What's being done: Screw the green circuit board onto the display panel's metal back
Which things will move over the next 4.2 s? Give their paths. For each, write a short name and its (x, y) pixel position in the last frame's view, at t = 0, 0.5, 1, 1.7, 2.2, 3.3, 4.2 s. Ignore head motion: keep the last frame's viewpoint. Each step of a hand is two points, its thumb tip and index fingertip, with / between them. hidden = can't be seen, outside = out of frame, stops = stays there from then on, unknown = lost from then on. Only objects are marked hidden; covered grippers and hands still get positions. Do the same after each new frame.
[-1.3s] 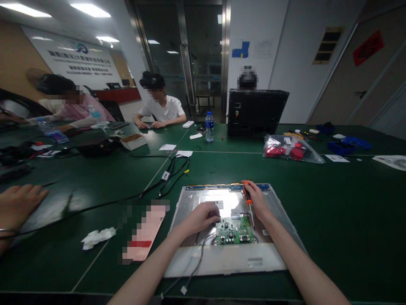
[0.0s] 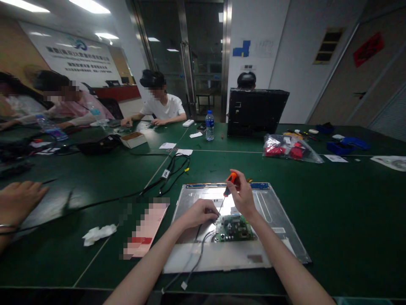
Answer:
orange and black screwdriver: (227, 191) (219, 193) (219, 196) (217, 197) stops
right hand: (227, 182)/(228, 173) (216, 187)/(217, 178) (216, 193)/(215, 186) (214, 196)/(213, 188) (218, 200)/(212, 191) (217, 202)/(215, 196) (217, 200)/(213, 192)

